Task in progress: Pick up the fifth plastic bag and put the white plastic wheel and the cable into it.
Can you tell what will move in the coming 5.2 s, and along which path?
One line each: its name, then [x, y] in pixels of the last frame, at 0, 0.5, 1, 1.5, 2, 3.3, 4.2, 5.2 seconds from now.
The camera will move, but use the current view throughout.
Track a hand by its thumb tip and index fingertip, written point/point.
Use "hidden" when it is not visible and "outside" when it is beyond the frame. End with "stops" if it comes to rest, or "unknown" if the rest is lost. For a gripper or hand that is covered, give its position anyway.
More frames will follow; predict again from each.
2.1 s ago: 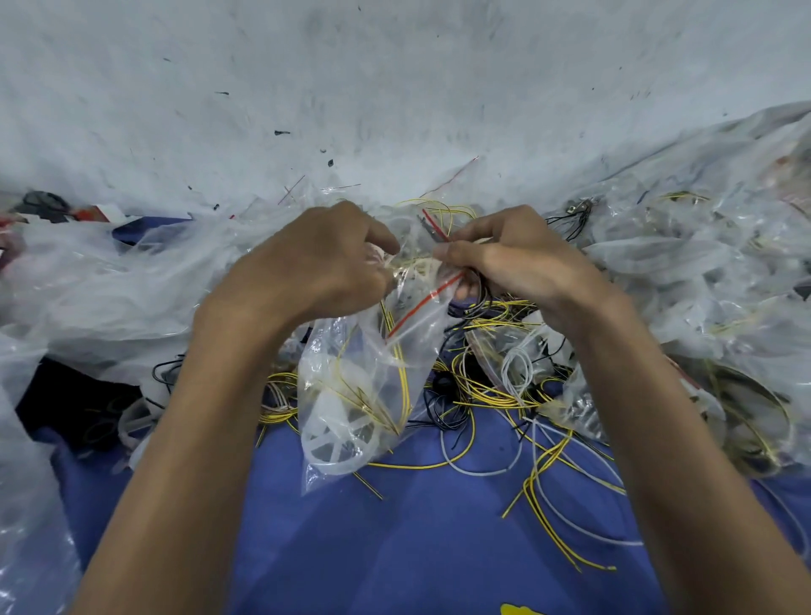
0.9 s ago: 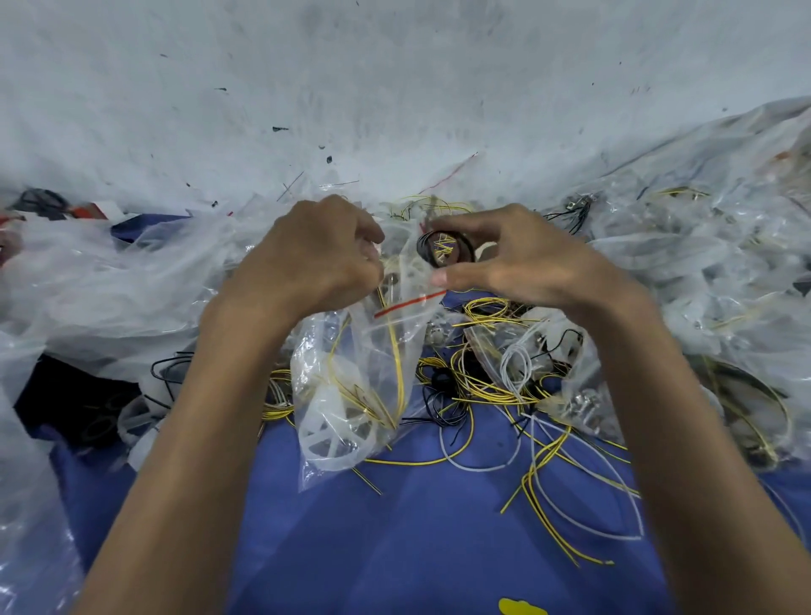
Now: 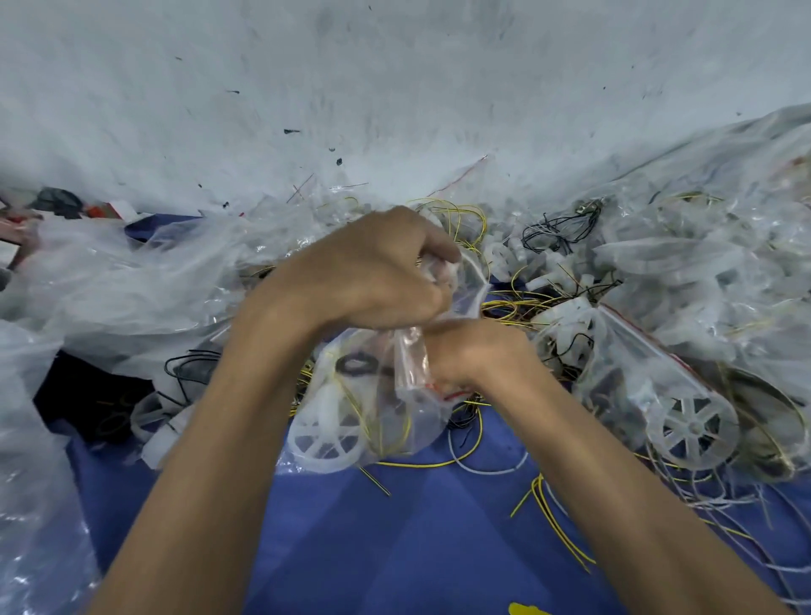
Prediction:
large clear zip bag with red seal: [374, 380] [366, 371] [341, 341] [300, 335] [334, 395] [338, 340] [351, 368] [298, 361]
coiled black cable: [359, 365] [337, 358] [315, 351] hidden hidden hidden hidden hidden
small round black component: [451, 381] [451, 381] [451, 381] [453, 375] [458, 333] [466, 325] [357, 349] hidden
left hand: [443, 277]/[473, 247] [399, 255]/[424, 226] [317, 228]/[341, 199] [278, 205]/[320, 171] [356, 268]/[357, 247] [304, 228]/[369, 232] [355, 243]/[387, 234] [275, 240]/[297, 220]
right hand: [423, 364]/[428, 368] [395, 316]/[420, 325] [461, 192]/[455, 193] [456, 371]/[436, 360] [470, 330]/[449, 329] [471, 326]/[471, 317] [377, 286]/[383, 267] [403, 277]/[410, 257]

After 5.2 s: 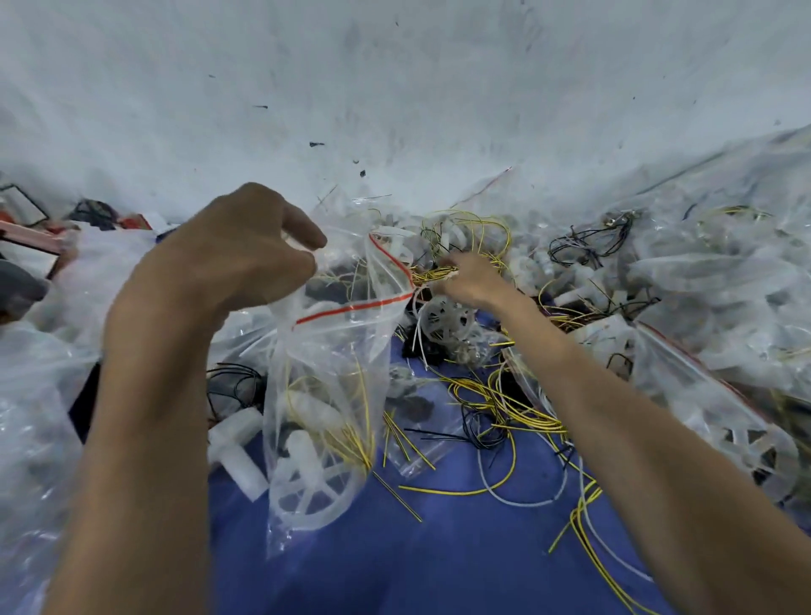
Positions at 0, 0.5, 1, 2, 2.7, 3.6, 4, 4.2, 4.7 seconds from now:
large clear zip bag with red seal: [329, 380] [320, 379] [327, 380] [355, 403] [361, 356] [401, 391] [395, 384] [398, 384] [402, 376]
coiled white cable: [428, 323] [428, 323] [436, 314] [511, 273] [519, 264] [457, 279] [436, 316] hidden hidden
left hand: [309, 257]/[332, 237] [295, 253]/[315, 233] [306, 255]/[328, 237] [359, 301]/[422, 296] [351, 246]/[381, 244] [416, 268]/[452, 271] [405, 254]/[446, 243] [405, 254]/[442, 241] [381, 227]/[413, 234]
right hand: [429, 291]/[437, 271] [513, 299]/[499, 293] [456, 297]/[451, 292] [506, 263]/[487, 253] [519, 217]/[492, 239] [414, 299]/[433, 274] [395, 338]/[399, 341] [394, 335]/[402, 333] [408, 290]/[438, 361]

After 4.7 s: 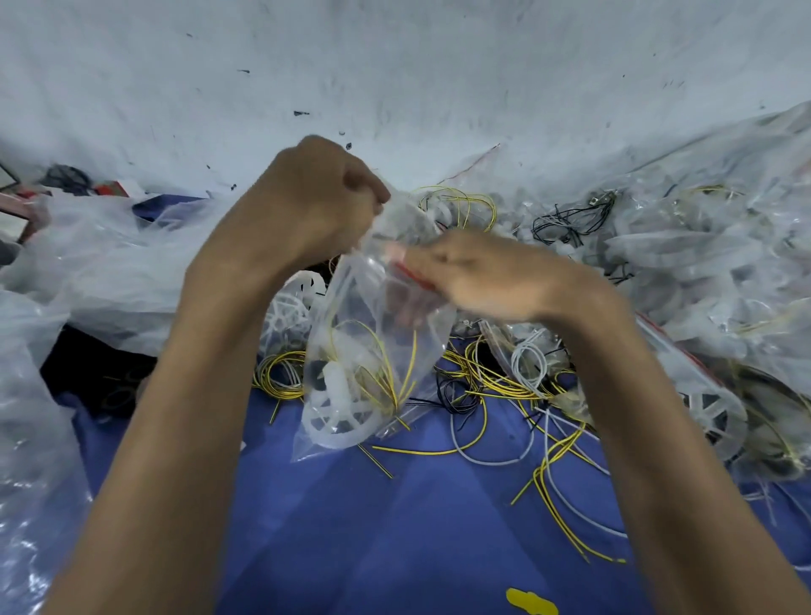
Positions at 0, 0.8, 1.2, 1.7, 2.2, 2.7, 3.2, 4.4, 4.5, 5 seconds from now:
large clear zip bag with red seal: [374, 336] [439, 298] [407, 338] [415, 335] [440, 267] [384, 376] [406, 389] [332, 338] [327, 338] [321, 343]
small round black component: hidden [444, 383] [366, 415] [380, 394] [410, 354] hidden hidden hidden hidden hidden
coiled white cable: hidden hidden hidden hidden hidden [327, 408] hidden [288, 383] [283, 389] [273, 390]
small zip bag of metal parts: [513, 345] [513, 345] [513, 345] [513, 345] [513, 345] [513, 345] [513, 345] [513, 345] [513, 345] [519, 317]
left hand: [356, 187]/[388, 196] [372, 178]/[357, 217] [375, 188]/[349, 213] [424, 199]/[393, 153] [402, 340]/[386, 318] [393, 318]/[381, 305] [509, 342]/[434, 335] [300, 308]/[334, 285] [297, 309]/[325, 292] [297, 306]/[335, 280]
right hand: [380, 250]/[409, 320] [480, 201]/[494, 185] [472, 231]/[478, 251] [445, 234]/[434, 246] [507, 184]/[481, 191] [512, 302]/[496, 314] [487, 344]/[462, 313] [499, 275]/[507, 249] [497, 291]/[502, 287] [516, 282]/[530, 298]

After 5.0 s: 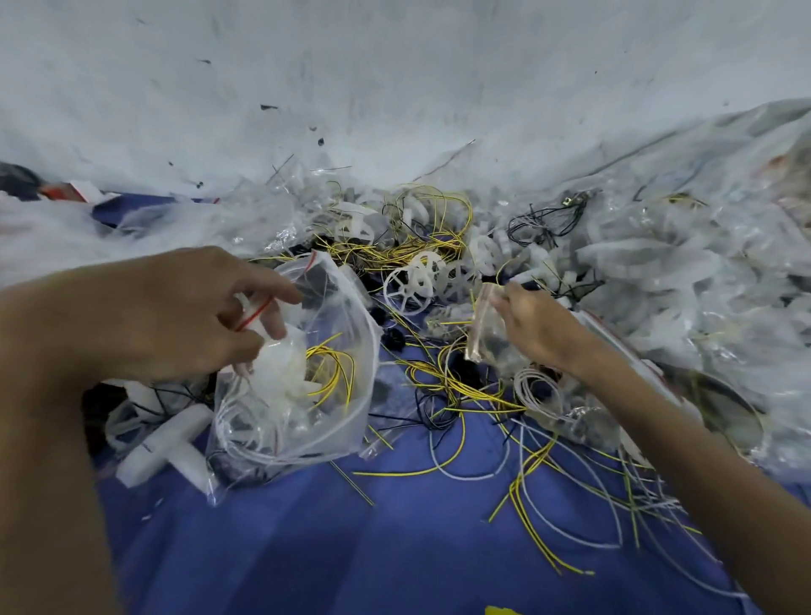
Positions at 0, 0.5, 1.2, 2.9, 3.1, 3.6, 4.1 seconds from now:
large clear zip bag with red seal: [298, 378] [338, 366] [435, 268] [363, 386] [370, 358] [370, 217] [448, 294]
small round black component: hidden hidden [414, 337] [303, 422] [338, 398] [366, 293] hidden
coiled white cable: [251, 431] [275, 420] hidden hidden hidden hidden [450, 366]
small zip bag of metal parts: [494, 335] [464, 360] [486, 334] [467, 350] [478, 344] [494, 286] [527, 337]
left hand: [272, 342]/[310, 313] [333, 264]/[383, 288] [417, 286]/[433, 276] [345, 350]/[341, 359] [374, 312]/[378, 345] [339, 196]/[354, 227] [394, 253]/[405, 239]
right hand: [491, 297]/[505, 313] [421, 322]/[437, 269] [452, 244]/[434, 297] [462, 392]/[461, 369] [462, 354]/[469, 363] [465, 298]/[452, 315] [476, 290]/[484, 335]

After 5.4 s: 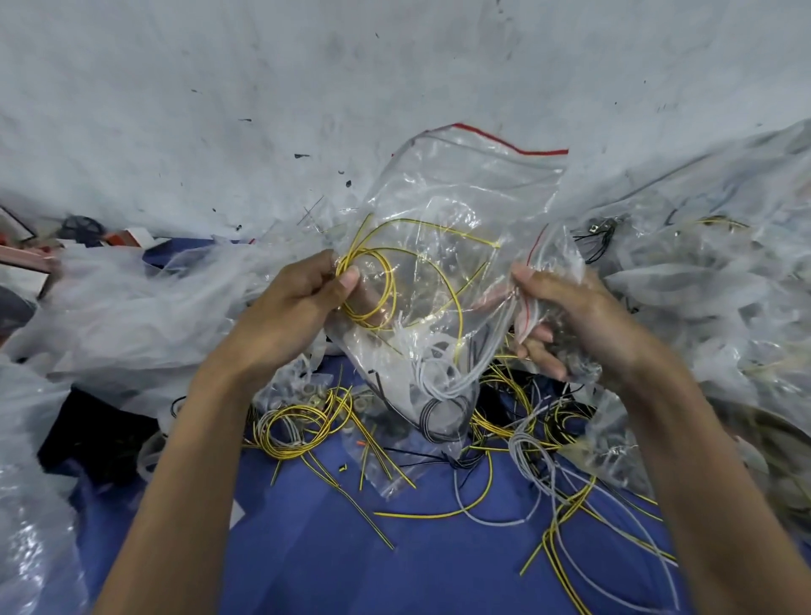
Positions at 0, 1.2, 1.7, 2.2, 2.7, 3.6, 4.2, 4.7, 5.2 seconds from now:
large clear zip bag with red seal: [444, 279] [467, 471] [404, 425] [402, 422] [435, 435] [435, 447] [429, 449] [422, 431] [412, 424]
small zip bag of metal parts: [550, 292] [518, 309] [501, 321] [551, 267] [567, 201] [586, 170] [518, 238] [478, 296] [445, 343]
left hand: [358, 267]/[369, 296] [534, 404]/[518, 370] [425, 417]/[466, 348] [433, 401]/[465, 353] [477, 406]/[505, 372] [497, 388]/[514, 382] [455, 409]/[463, 386] [416, 365]/[472, 370] [393, 314]/[448, 296]
right hand: [509, 266]/[524, 330] [515, 268]/[472, 301] [478, 343]/[472, 338] [485, 307]/[503, 292] [496, 288]/[483, 261] [477, 297]/[464, 272] [418, 313]/[418, 348] unknown

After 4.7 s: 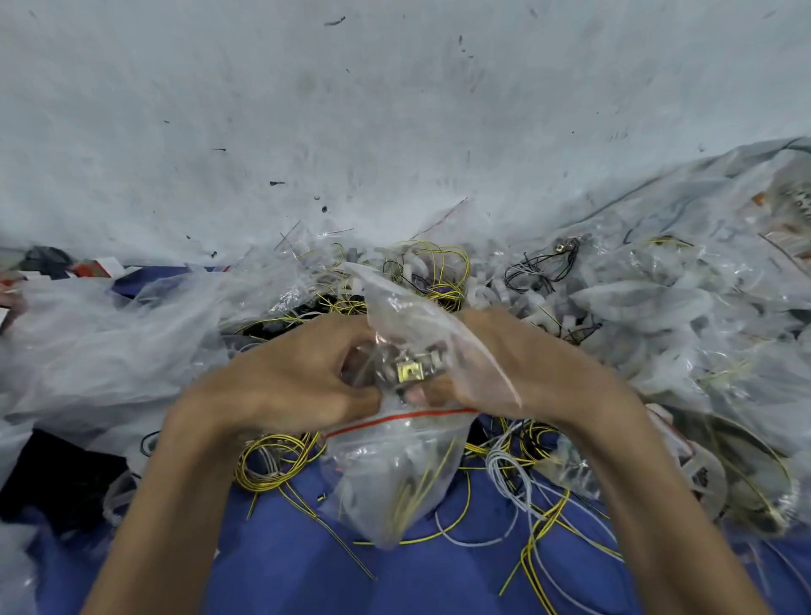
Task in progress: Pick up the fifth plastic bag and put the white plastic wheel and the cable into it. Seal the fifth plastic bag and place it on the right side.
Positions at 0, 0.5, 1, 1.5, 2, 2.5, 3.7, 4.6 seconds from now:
large clear zip bag with red seal: [395, 457] [385, 450] [380, 425] [384, 435] [392, 448] [382, 380] [398, 393] [395, 409]
small zip bag of metal parts: [445, 322] [417, 368] [386, 399] [382, 397] [378, 395] [374, 394] [389, 413] [387, 422]
left hand: [389, 390]/[439, 395] [363, 344]/[413, 326] [337, 302]/[345, 289] [393, 411]/[382, 374] [380, 380]/[380, 394] [303, 258]/[317, 277] [305, 301]/[302, 308] [335, 331]/[334, 332]

